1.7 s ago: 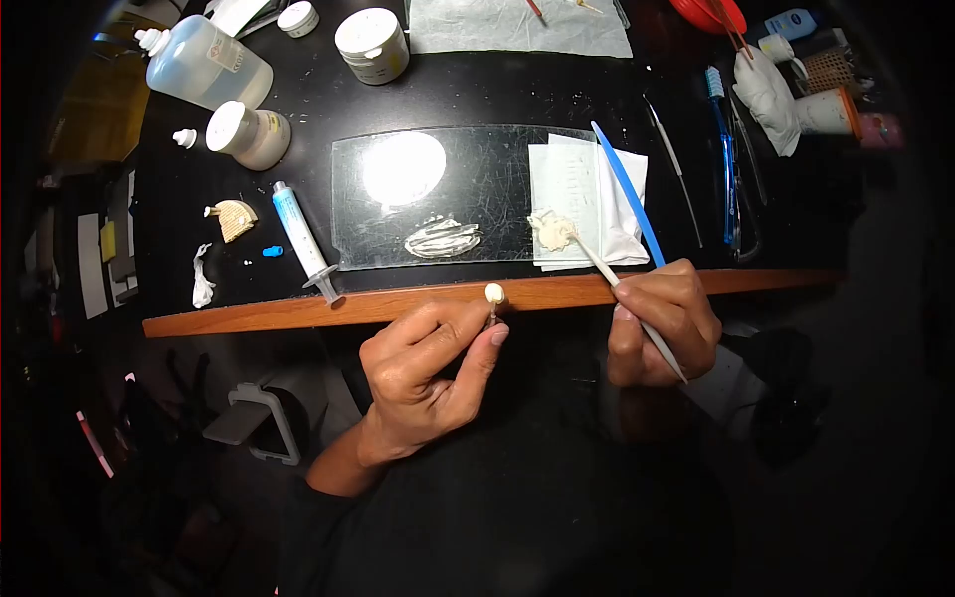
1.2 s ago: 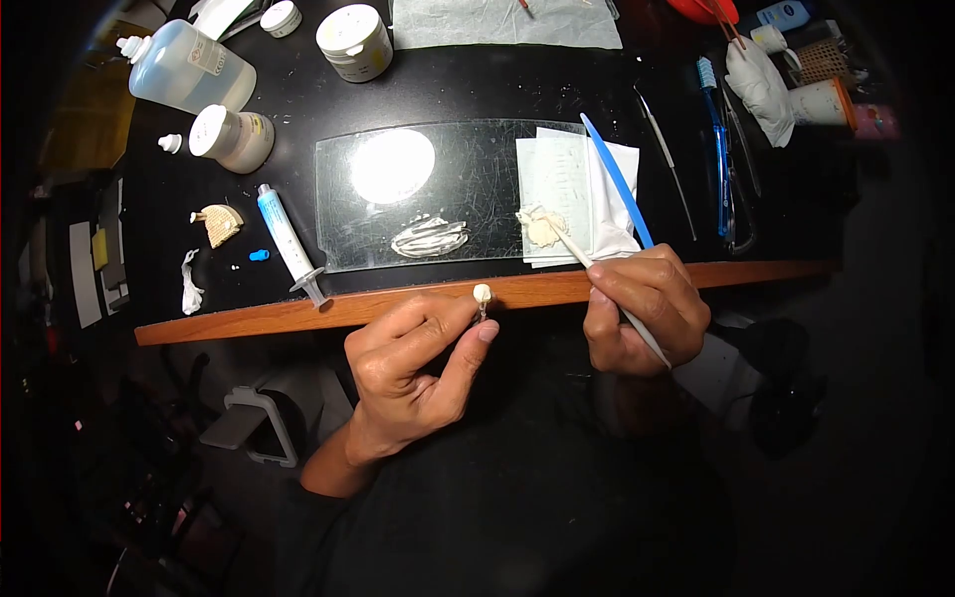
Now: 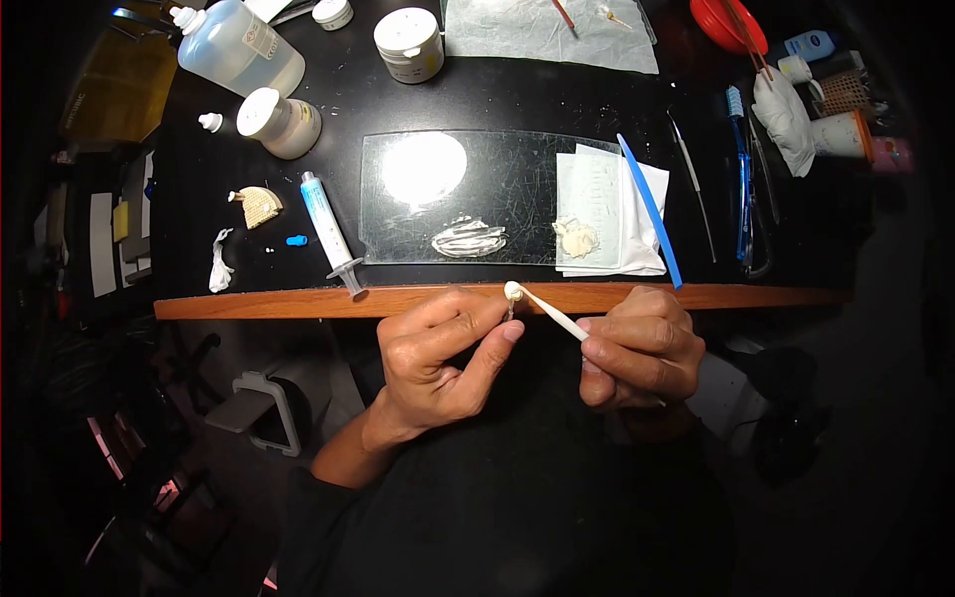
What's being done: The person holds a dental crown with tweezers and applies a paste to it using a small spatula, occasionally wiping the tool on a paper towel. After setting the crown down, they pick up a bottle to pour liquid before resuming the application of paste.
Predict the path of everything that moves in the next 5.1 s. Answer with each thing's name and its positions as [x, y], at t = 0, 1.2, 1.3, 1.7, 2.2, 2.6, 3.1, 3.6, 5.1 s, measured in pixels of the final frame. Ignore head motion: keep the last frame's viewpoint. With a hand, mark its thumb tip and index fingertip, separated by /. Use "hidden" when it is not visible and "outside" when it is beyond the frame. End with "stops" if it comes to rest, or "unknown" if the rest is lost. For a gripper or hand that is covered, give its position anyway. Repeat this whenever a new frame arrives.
white dental spatula: [591, 342] [590, 344] [590, 345] [591, 343] [593, 347] [586, 340] [586, 340] [588, 345] [627, 329]
metal tweezers: [510, 315] [509, 314] [509, 314] [509, 315] [509, 313] [507, 310] [506, 309] [505, 309] [499, 333]
right hand: [571, 374]/[579, 352] [568, 383]/[579, 354] [570, 386]/[580, 356] [569, 383]/[579, 353] [568, 381]/[581, 353] [562, 371]/[573, 349] [562, 373]/[571, 355] [564, 380]/[573, 357] [626, 344]/[625, 331]

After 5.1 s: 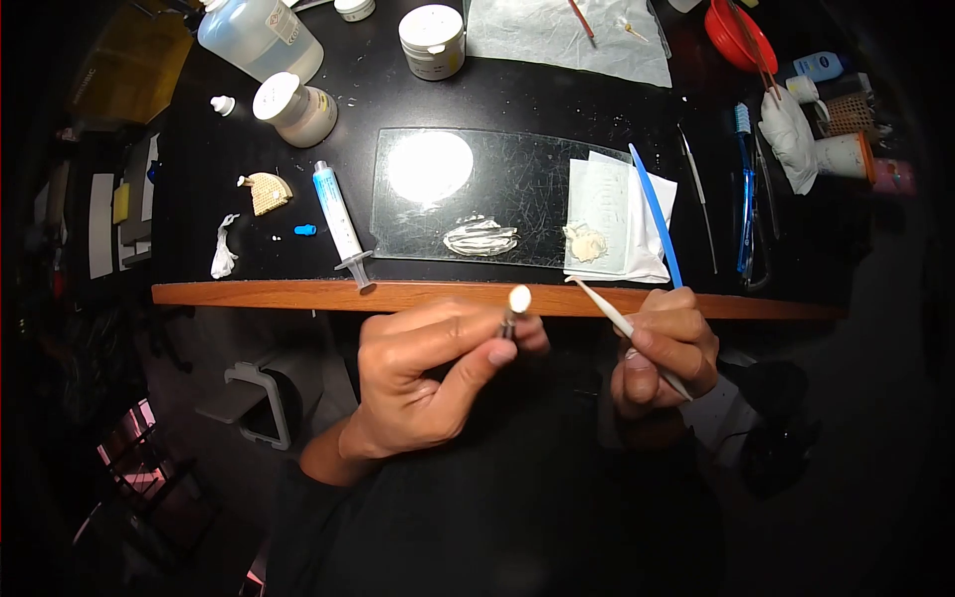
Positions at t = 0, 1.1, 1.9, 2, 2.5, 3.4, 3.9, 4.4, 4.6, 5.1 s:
white dental spatula: [633, 333] [739, 243] [735, 359] [688, 359] [777, 287] [703, 303] [658, 316] [632, 311] [629, 308] [625, 320]
metal tweezers: [509, 331] [508, 300] [526, 280] [533, 287] [490, 299] [469, 315] [483, 311] [491, 303] [494, 304] [496, 311]
white dental crown: [519, 298] [528, 246] [453, 159] [460, 164] [482, 206] [489, 284] [503, 283] [508, 277] [509, 278] [518, 283]
thin metal dental probe: [698, 187] [698, 205] [578, 415] [555, 395] [708, 264] [704, 209] stops
left hand: [512, 330]/[524, 305] [491, 327]/[523, 265] [509, 265]/[520, 189] [512, 276]/[527, 198] [489, 316]/[518, 232] [467, 318]/[483, 290] [481, 319]/[495, 290] [494, 311]/[502, 281] [491, 314]/[503, 282] [494, 320]/[510, 288]
right hand: [631, 348]/[631, 335] [714, 234]/[729, 228] [671, 383]/[714, 390] [634, 374]/[676, 384] [729, 286]/[753, 304] [703, 324]/[709, 282] [648, 317]/[645, 294] [621, 316]/[627, 301] [620, 315]/[625, 300] [616, 331]/[624, 319]

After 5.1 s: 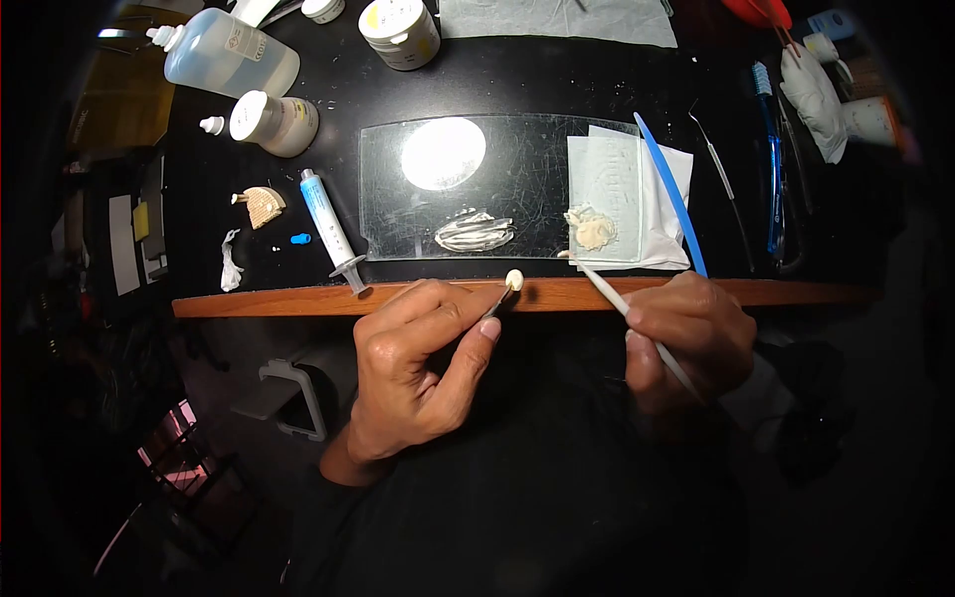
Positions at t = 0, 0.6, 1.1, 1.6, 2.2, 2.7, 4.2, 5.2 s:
white dental spatula: [634, 318] [595, 340] [598, 341] [657, 305] [633, 331] [601, 341] stops
right hand: [626, 329]/[632, 319] [579, 369]/[586, 349] [590, 350]/[587, 348] [646, 308]/[651, 293] [619, 340]/[627, 328] [582, 376]/[592, 351] [595, 344]/[595, 345] [593, 346]/[594, 341]

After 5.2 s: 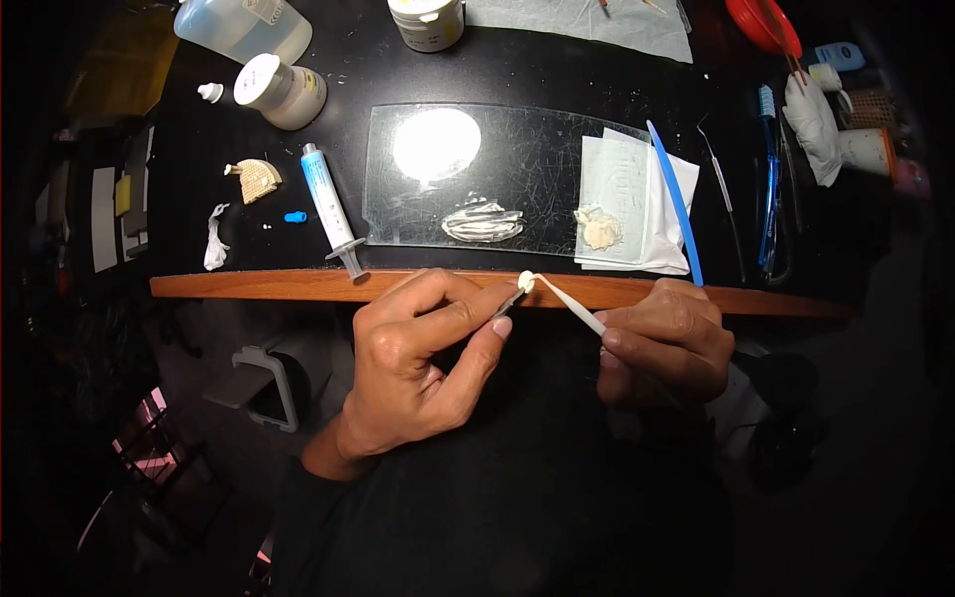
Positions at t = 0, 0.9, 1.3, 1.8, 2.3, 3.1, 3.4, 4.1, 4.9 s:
white dental spatula: [609, 336] [615, 335] [612, 336] [609, 339] [604, 343] [617, 338] [634, 341] [626, 343] [626, 342]
white dental crown: [525, 281] [526, 280] [527, 279] [527, 279] [528, 277] [536, 278] [546, 300] stops
left hand: [499, 320]/[517, 280] [495, 318]/[512, 284] [499, 320]/[517, 280] [499, 318]/[518, 278] [499, 319]/[519, 275] [499, 319]/[513, 285] [481, 328]/[514, 292] stops
right hand: [597, 344]/[604, 338] [599, 341]/[608, 338] [600, 338]/[606, 339] [595, 346]/[602, 343] [583, 366]/[592, 355] [605, 337]/[611, 343] [620, 349]/[631, 346] [610, 351]/[619, 348] [610, 352]/[623, 348]

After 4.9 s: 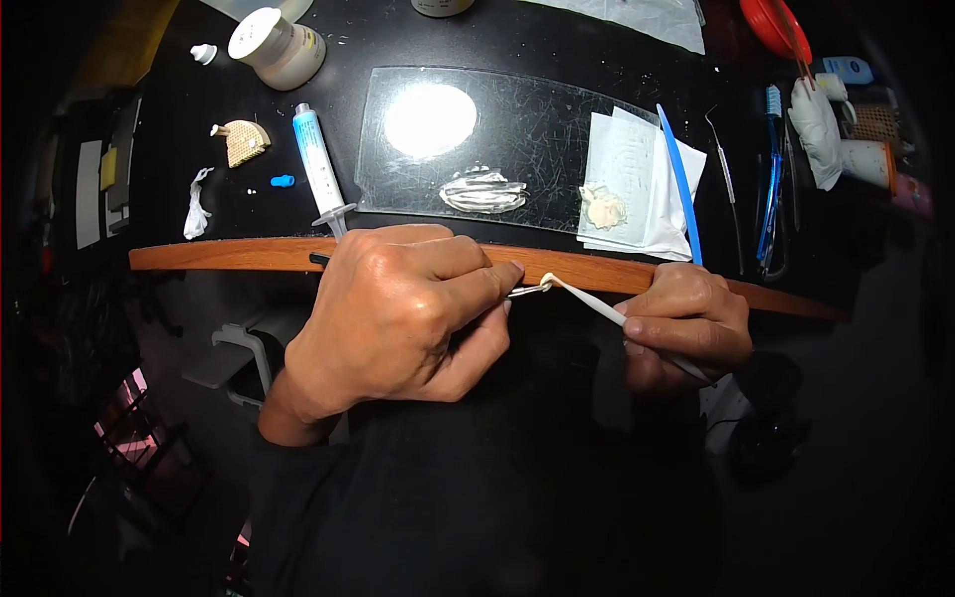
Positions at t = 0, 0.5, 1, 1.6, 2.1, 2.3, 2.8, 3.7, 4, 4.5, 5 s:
white dental spatula: [631, 325] [670, 306] [682, 304] [676, 302] [674, 300] [666, 308] [599, 327] [592, 315] [591, 323] [662, 303] [658, 296]
metal tweezers: [515, 293] [509, 291] [483, 254] [496, 264] [481, 256] [479, 275] [484, 290] stops
white dental crown: [546, 281] [547, 273] [496, 213] [509, 231] [497, 215] [493, 235] [497, 259] stops
left hand: [476, 307]/[517, 265] [481, 305]/[516, 262] [480, 265]/[508, 229] [481, 272]/[511, 232] [484, 271]/[506, 235] [482, 288]/[503, 255] [484, 298]/[500, 267] [478, 296]/[501, 271] [484, 298]/[502, 268] stops
right hand: [613, 335]/[628, 331] [660, 319]/[670, 308] [671, 310]/[678, 289] [667, 305]/[672, 282] [665, 304]/[671, 283] [654, 312]/[660, 298] [588, 332]/[594, 336] [577, 324]/[586, 323] [574, 331]/[584, 328] [643, 305]/[654, 294] [648, 297]/[653, 280]

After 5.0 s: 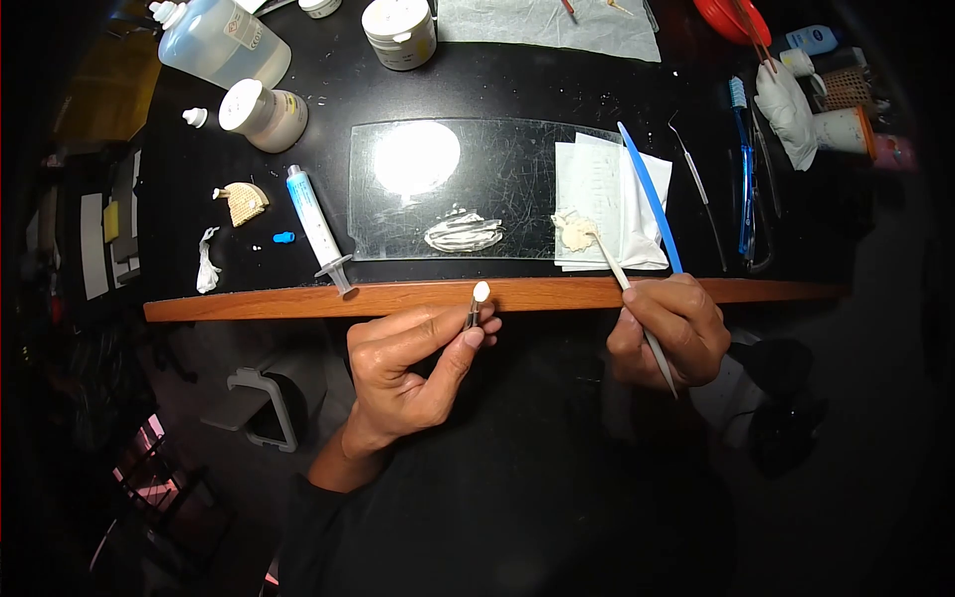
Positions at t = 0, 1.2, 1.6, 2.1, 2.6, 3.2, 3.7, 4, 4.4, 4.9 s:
white dental spatula: [636, 306] [570, 345] [621, 304] [601, 323] [563, 345] [558, 340] [560, 339] [560, 341] [564, 335] [550, 329]
white dental crown: [480, 291] [483, 290] [484, 288] [483, 287] [483, 286] [481, 284] [481, 284] [481, 285] [470, 271] [468, 270]
right hand: [628, 308]/[627, 293] [566, 348]/[566, 348] [616, 308]/[614, 295] [594, 335]/[600, 327] [553, 350]/[554, 349] [549, 347]/[553, 345] [550, 346]/[552, 345] [552, 347]/[554, 347] [552, 340]/[556, 337] [541, 335]/[544, 329]

